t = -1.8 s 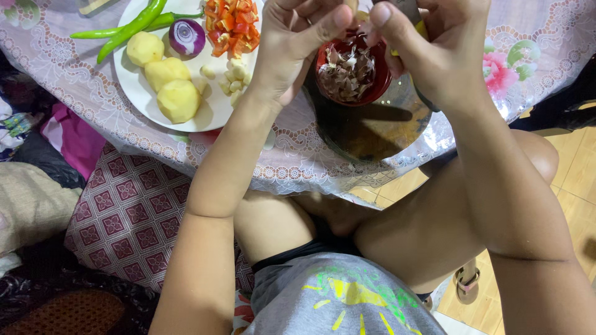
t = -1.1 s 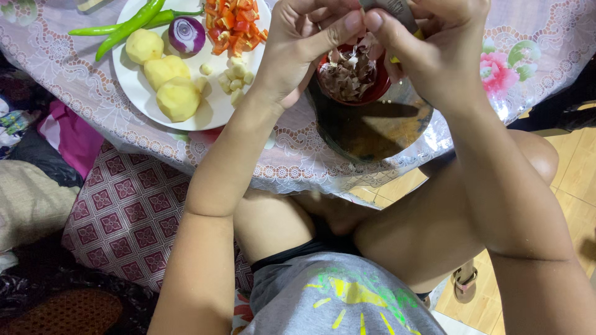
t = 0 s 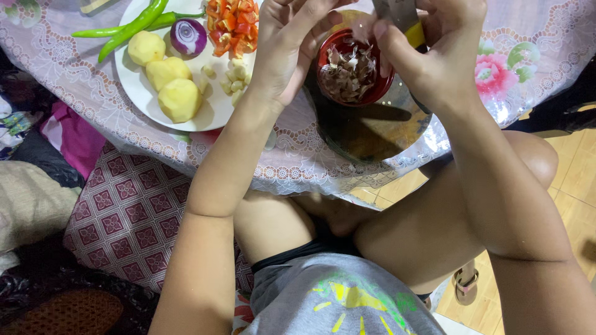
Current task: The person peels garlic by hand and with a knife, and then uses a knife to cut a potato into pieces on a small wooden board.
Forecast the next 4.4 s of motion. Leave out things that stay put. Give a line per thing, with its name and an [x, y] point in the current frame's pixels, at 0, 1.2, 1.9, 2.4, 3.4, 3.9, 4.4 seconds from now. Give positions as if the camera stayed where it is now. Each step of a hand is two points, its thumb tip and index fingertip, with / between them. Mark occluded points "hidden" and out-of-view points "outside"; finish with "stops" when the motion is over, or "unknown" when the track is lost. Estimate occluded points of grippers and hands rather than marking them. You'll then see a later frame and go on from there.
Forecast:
knife with yellow and black handle: [412, 32] [391, 58] [407, 36] [405, 38] [404, 53] [444, 32] hidden
left hand: [323, 3]/outside [353, 23]/[354, 2] [348, 14]/outside unknown
right hand: [385, 22]/[388, 3] [369, 8]/[368, 14] [379, 13]/[372, 8] [365, 42]/[374, 32] [403, 33]/outside outside/[427, 19] unknown

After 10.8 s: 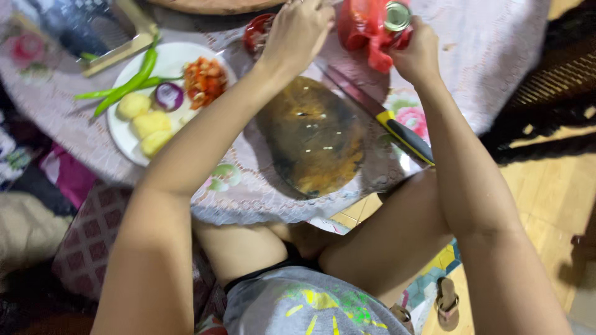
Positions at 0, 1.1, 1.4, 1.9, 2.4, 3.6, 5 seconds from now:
knife with yellow and black handle: [380, 114] [380, 114] [374, 106] [345, 165] [362, 148] [362, 146] [345, 153]
peeled potato: [156, 142] [158, 145] [156, 147] [215, 156] [276, 122] [261, 153] [261, 153]
left hand: [325, 24]/[327, 19] [176, 151]/[136, 135] [174, 143]/[140, 135] [227, 159]/[201, 141] [289, 128]/[267, 106] [245, 165]/[203, 143] [232, 154]/[239, 152]
right hand: [379, 49]/[397, 25] [399, 94]/[398, 80] [389, 133]/[398, 117] [365, 187]/[379, 181] [375, 169]/[392, 170] [361, 176]/[352, 183] [351, 188]/[365, 172]

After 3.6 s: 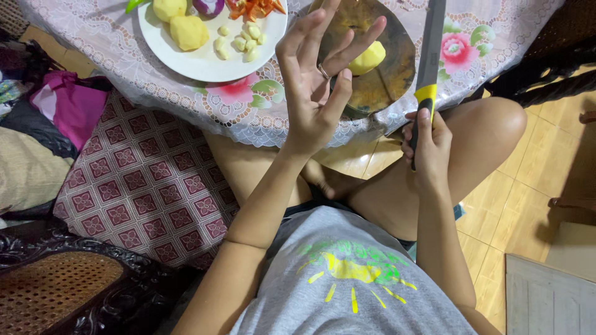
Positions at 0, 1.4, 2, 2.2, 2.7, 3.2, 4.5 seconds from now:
knife with yellow and black handle: [427, 79] [410, 85] [411, 69] [413, 68] [410, 82] [451, 35] outside
left hand: [344, 70]/[320, 28] [306, 69]/[318, 65] [368, 70]/[349, 39] [343, 22]/outside outside outside/[409, 2] [406, 79]/[423, 65]
right hand: [425, 109]/[409, 119] [416, 120]/[430, 105] [428, 103]/[429, 88] [432, 103]/[434, 85] [431, 112]/[433, 96] [450, 83]/[448, 81] [475, 15]/[518, 0]

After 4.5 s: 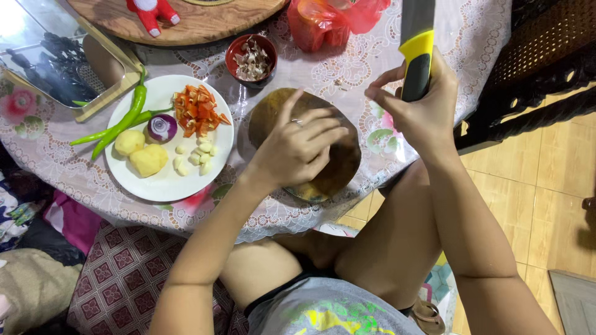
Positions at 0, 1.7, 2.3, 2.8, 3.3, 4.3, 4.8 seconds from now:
knife with yellow and black handle: [417, 35] [322, 127] [326, 132] [324, 130] [323, 131] [329, 140] [330, 139]
right hand: [370, 89]/[399, 72] [334, 150]/[346, 136] [340, 153]/[355, 142] [340, 149]/[357, 140] [341, 150]/[359, 140] [345, 158]/[356, 142] [344, 159]/[360, 149]

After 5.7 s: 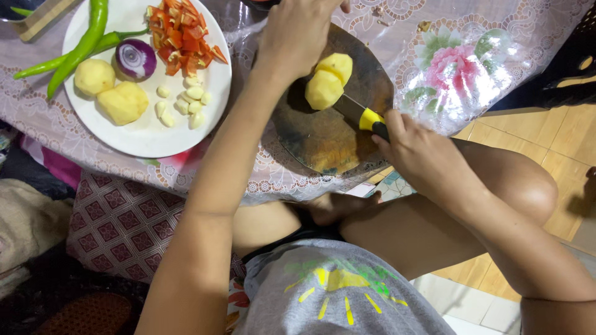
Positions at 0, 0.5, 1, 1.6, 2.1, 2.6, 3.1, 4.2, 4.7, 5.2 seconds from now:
knife with yellow and black handle: [361, 114] [355, 112] [344, 104] [343, 99] [346, 101] [341, 107] [350, 96] [358, 81] [372, 75] [412, 39]
peeled potato: [324, 89] [324, 89] [315, 100] [295, 92] [290, 87] [292, 102] stops
left hand: [327, 11]/[341, 7] [322, 68]/[312, 37] [326, 119]/[312, 91] [310, 102]/[297, 80] [311, 92]/[286, 69] [262, 75]/[264, 62] [215, 88]/[216, 73] [293, 120]/[289, 88] [213, 72]/[217, 40] [231, 66]/[223, 51]
right hand: [376, 143]/[396, 132] [371, 138]/[394, 129] [365, 134]/[390, 118] [364, 131]/[387, 108] [364, 133]/[388, 114] [361, 136]/[390, 122] [370, 131]/[394, 113] [376, 122]/[400, 103] [384, 115]/[408, 95] [416, 90]/[444, 70]

